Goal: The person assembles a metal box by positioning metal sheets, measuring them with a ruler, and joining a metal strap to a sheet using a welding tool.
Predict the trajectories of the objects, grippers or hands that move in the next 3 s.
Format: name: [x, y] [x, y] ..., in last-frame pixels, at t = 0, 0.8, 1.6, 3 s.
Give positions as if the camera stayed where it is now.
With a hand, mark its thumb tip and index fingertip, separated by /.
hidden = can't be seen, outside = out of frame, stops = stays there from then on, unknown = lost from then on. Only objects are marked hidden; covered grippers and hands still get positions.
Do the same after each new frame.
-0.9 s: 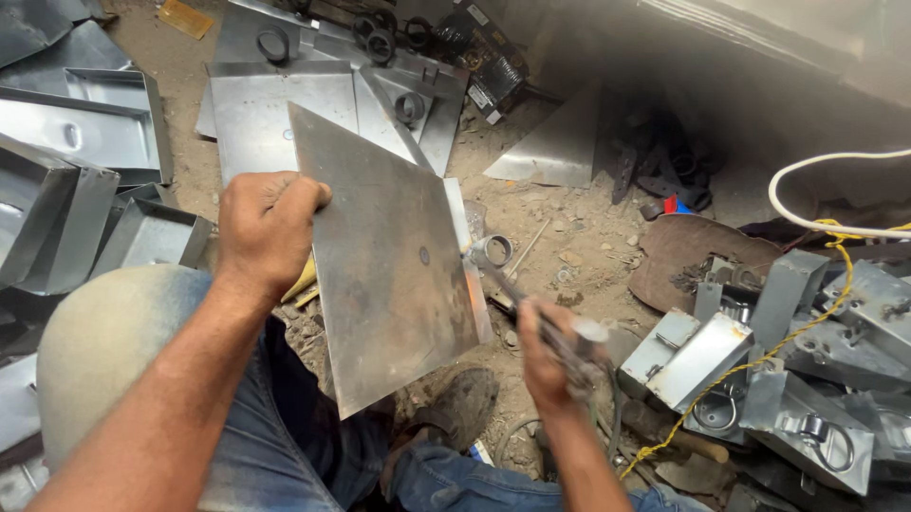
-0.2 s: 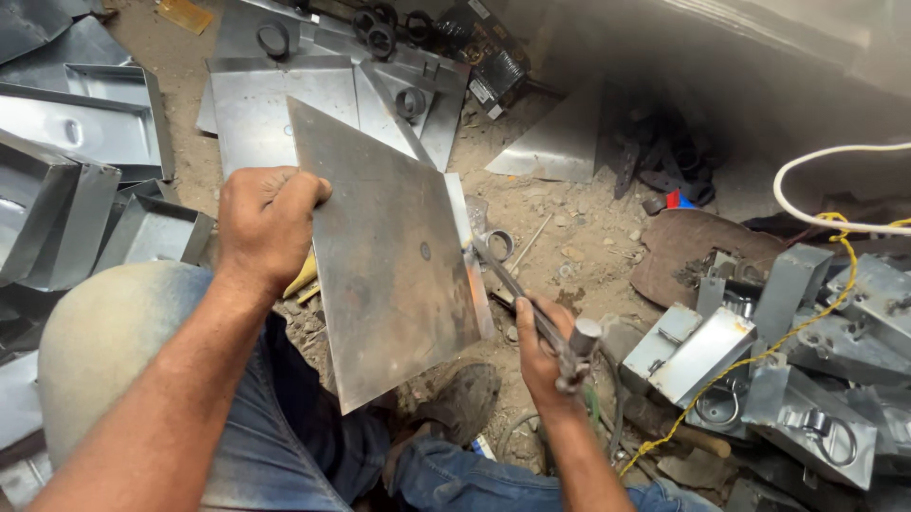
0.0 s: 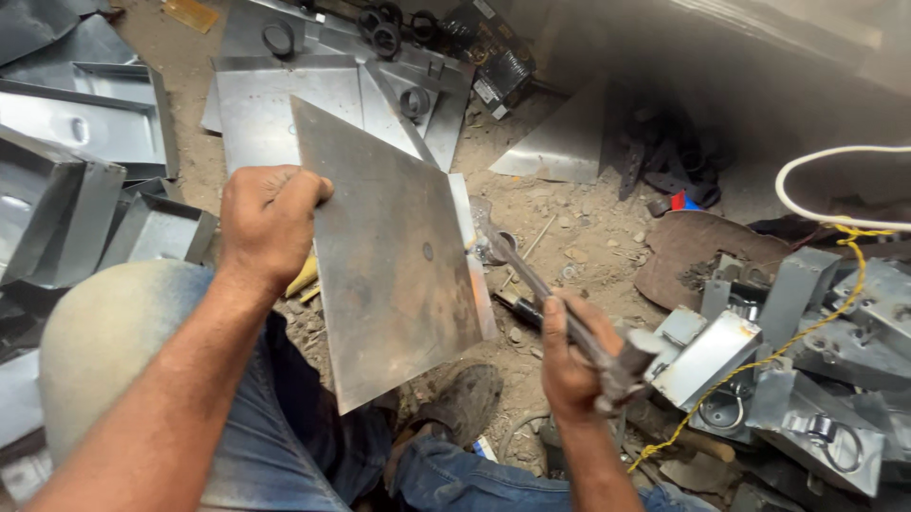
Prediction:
flat metal sheet with folded edge: [390, 257] [386, 257] [374, 252] [353, 264]
metal hammer: [576, 330] [549, 322] [582, 332] [497, 392]
left hand: [316, 179]/[313, 217] [307, 180]/[307, 217] [291, 181]/[291, 215] [253, 194]/[265, 206]
right hand: [547, 304]/[547, 299] [531, 306]/[532, 297] [559, 312]/[558, 305] [487, 389]/[508, 386]

